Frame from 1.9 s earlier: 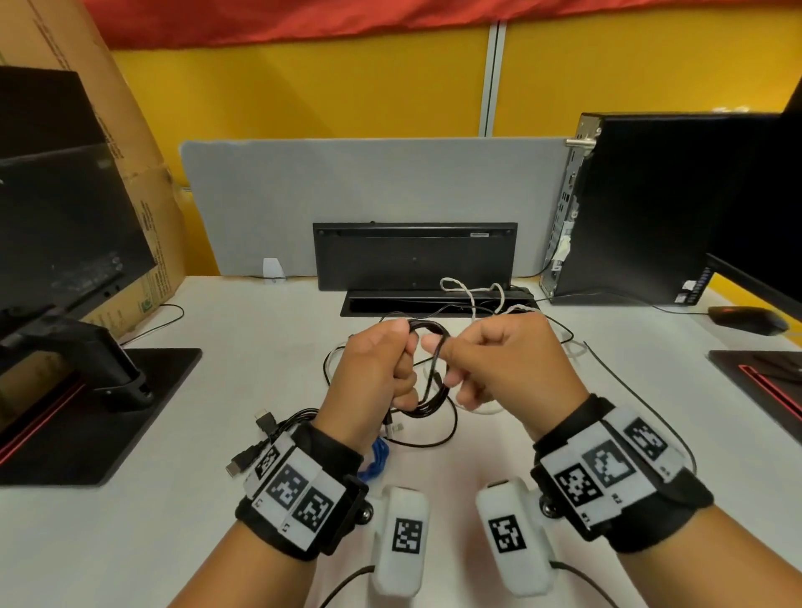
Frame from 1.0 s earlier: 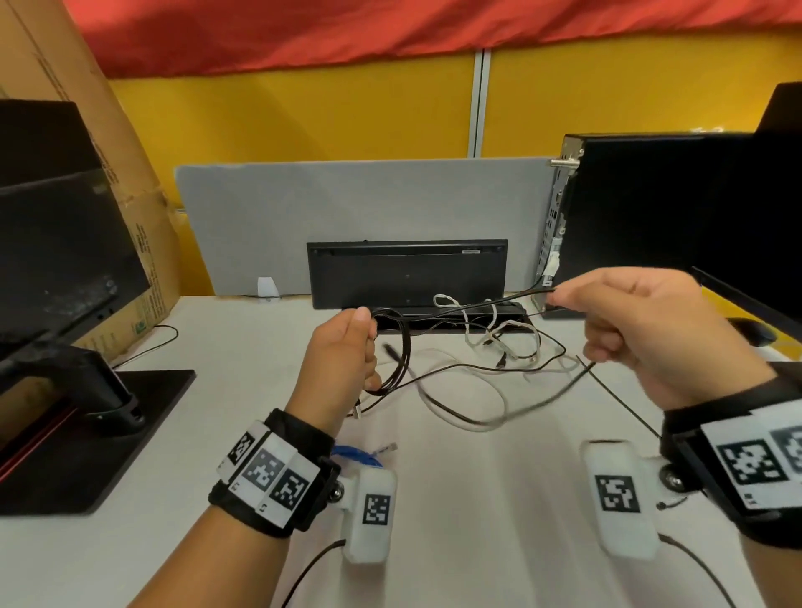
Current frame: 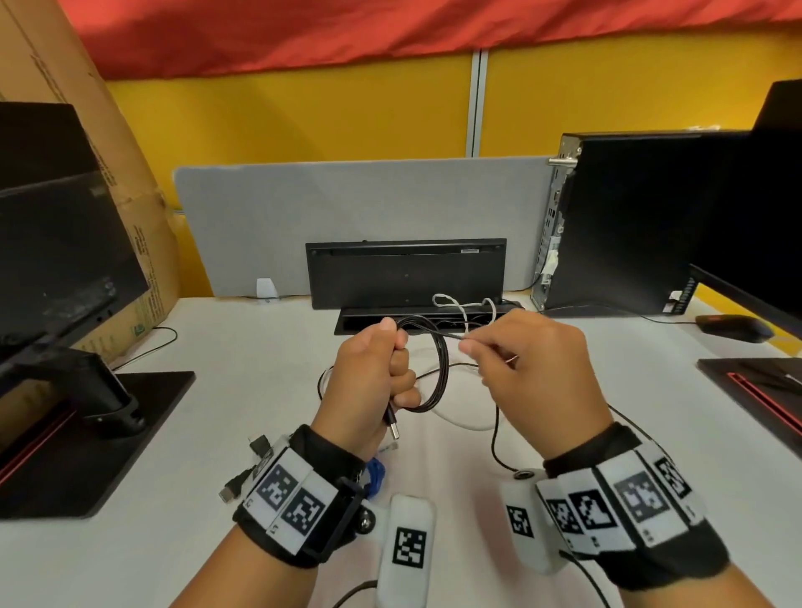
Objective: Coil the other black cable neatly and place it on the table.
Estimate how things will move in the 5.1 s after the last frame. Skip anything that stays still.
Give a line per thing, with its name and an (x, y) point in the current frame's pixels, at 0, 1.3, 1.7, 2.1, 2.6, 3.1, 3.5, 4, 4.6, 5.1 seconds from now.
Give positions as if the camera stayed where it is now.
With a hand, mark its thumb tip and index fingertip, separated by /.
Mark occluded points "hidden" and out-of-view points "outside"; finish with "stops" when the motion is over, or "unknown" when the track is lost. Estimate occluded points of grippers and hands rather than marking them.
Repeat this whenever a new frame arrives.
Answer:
black USB cable: (426, 365) (459, 359) (440, 352) (423, 350) (409, 351) (413, 343) (436, 342) (440, 340) (459, 343) (416, 336)
left hand: (390, 322)/(405, 347) (418, 323)/(436, 348) (403, 316)/(419, 337) (384, 319)/(400, 335) (370, 318)/(389, 337) (375, 312)/(393, 331) (392, 317)/(410, 333) (400, 317)/(424, 335) (416, 323)/(437, 340) (373, 313)/(393, 328)
right hand: (465, 340)/(462, 347) (454, 376)/(456, 331) (475, 369)/(474, 384) (529, 322)/(514, 341) (513, 351)/(528, 367) (489, 361)/(475, 351) (480, 351)/(469, 351) (461, 355)/(451, 349) (461, 373)/(464, 329) (518, 363)/(495, 365)

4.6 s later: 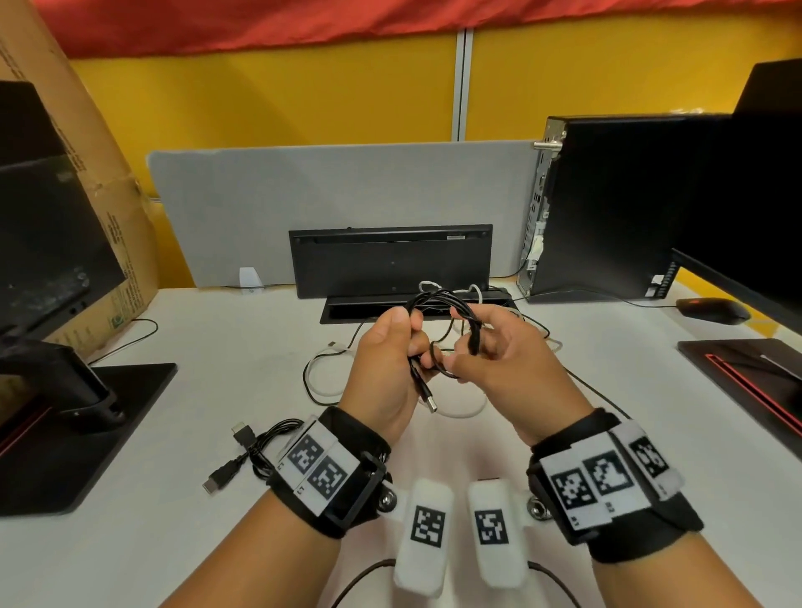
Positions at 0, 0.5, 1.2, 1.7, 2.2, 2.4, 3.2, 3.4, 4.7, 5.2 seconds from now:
black USB cable: (442, 328) (400, 323) (399, 318) (394, 309) (415, 305) (414, 302) (451, 309) (452, 313) (448, 358) (429, 348)
left hand: (400, 309)/(420, 326) (356, 300)/(376, 314) (357, 305)/(384, 313) (361, 307)/(382, 312) (390, 310)/(406, 319) (389, 309)/(405, 316) (427, 321)/(449, 329) (429, 323)/(447, 336) (436, 295)/(449, 328) (420, 285)/(432, 325)
right hand: (445, 359)/(448, 315) (502, 348)/(479, 350) (506, 325)/(503, 339) (524, 321)/(510, 319) (472, 344)/(468, 356) (462, 349)/(464, 372) (453, 334)/(450, 334) (458, 339)/(458, 318) (443, 315)/(451, 320) (454, 280)/(455, 309)

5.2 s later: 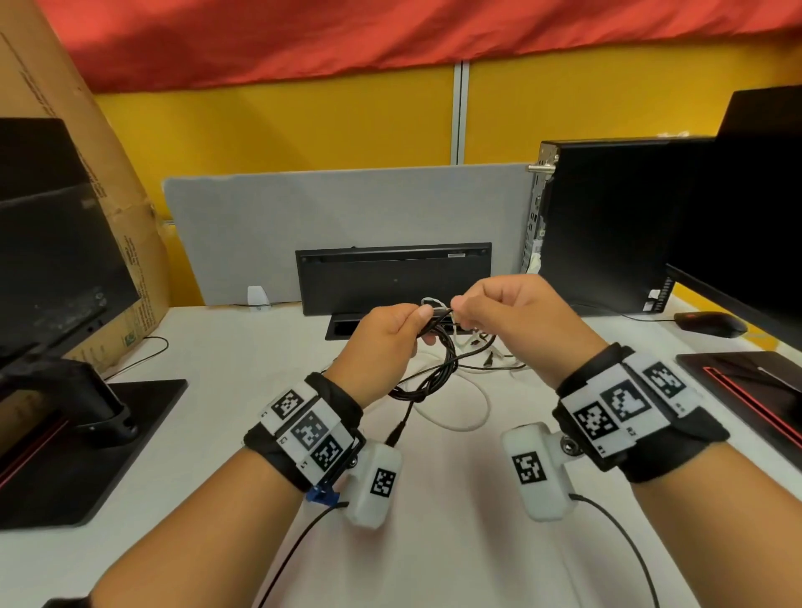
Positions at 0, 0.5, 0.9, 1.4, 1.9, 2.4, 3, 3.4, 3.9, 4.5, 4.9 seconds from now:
black USB cable: (430, 361) (429, 356) (441, 360) (436, 360) (430, 369) (449, 350) (444, 359) (442, 333) (445, 338) (436, 336) (418, 337)
left hand: (421, 301)/(433, 340) (415, 296)/(424, 334) (425, 294)/(426, 328) (422, 302)/(431, 323) (422, 300)/(431, 333) (429, 318)/(440, 333) (433, 350)/(431, 344) (421, 326)/(428, 318) (425, 329)/(435, 322) (414, 327)/(415, 319) (396, 324)/(398, 314)
right hand: (453, 297)/(454, 324) (471, 303)/(457, 302) (432, 322)/(423, 323) (438, 344)/(441, 349) (435, 325)/(427, 324) (492, 291)/(488, 322) (501, 295)/(518, 287) (470, 313)/(452, 312) (455, 333)/(441, 334) (441, 345)/(450, 357) (462, 345)/(466, 361)

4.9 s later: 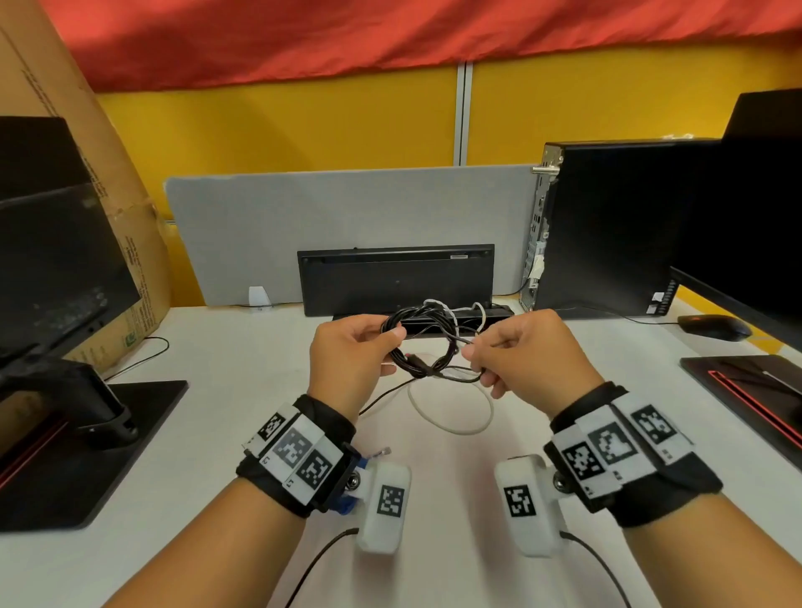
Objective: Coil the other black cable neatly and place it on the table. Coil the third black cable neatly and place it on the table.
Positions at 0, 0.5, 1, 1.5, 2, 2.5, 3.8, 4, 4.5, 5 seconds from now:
black USB cable: (422, 340) (439, 331) (439, 333) (447, 338) (435, 340) (415, 343) (370, 474) stops
thin black cable: (391, 390) (391, 390) (391, 390) (391, 390) (391, 390) (391, 390) (391, 390) (391, 390) (471, 366) (491, 303)
left hand: (400, 327)/(402, 317) (418, 334)/(424, 339) (425, 338)/(429, 339) (427, 346)/(434, 343) (412, 338)/(420, 343) (392, 334)/(406, 344) (347, 426)/(339, 437) (397, 376)/(383, 385) (432, 384)/(424, 379) (482, 324)/(477, 335)
right hand: (467, 348)/(471, 364) (480, 330)/(472, 325) (461, 328)/(456, 328) (458, 349)/(450, 331) (454, 360)/(469, 326) (406, 375)/(406, 362) (412, 429)/(398, 434) (447, 394)/(436, 392) (501, 375)/(495, 365) (487, 315)/(482, 321)

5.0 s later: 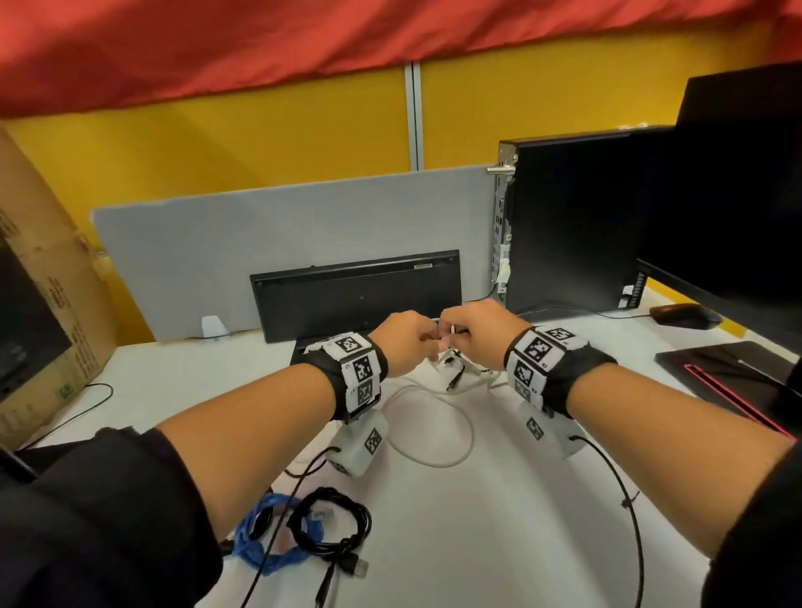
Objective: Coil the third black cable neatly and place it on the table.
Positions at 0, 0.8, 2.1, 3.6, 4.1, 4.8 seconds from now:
thin black cable: (442, 331) (431, 171) (446, 157) (407, 245) (380, 289) (295, 532)
left hand: (445, 343)/(442, 355) (320, 192)/(323, 216) (308, 184)/(309, 209) (316, 242)/(310, 274) (380, 255)/(402, 272) (394, 412)/(416, 347)
right hand: (450, 333)/(446, 340) (572, 190)/(565, 198) (605, 172)/(602, 193) (560, 251)/(548, 247) (429, 292)/(416, 321) (412, 404)/(424, 454)

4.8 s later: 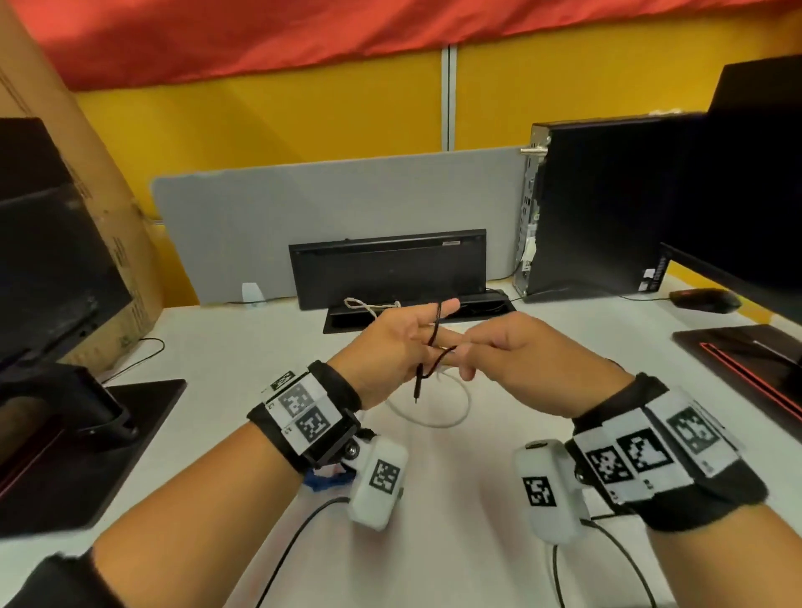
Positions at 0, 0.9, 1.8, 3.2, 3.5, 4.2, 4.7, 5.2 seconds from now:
thin black cable: (434, 349) (415, 382) (447, 401) (447, 394) (441, 383) (409, 385) (452, 410) (445, 385)
left hand: (436, 356)/(456, 303) (413, 347)/(425, 327) (445, 411)/(493, 400) (443, 396)/(485, 376) (448, 376)/(486, 365) (409, 352)/(413, 327) (458, 388)/(476, 373) (437, 368)/(475, 348)
right hand: (457, 344)/(468, 384) (458, 396)/(436, 409) (459, 368)/(468, 367) (468, 344)/(481, 354) (474, 338)/(458, 342) (454, 433)/(459, 464) (471, 332)/(469, 348) (456, 363)/(451, 394)

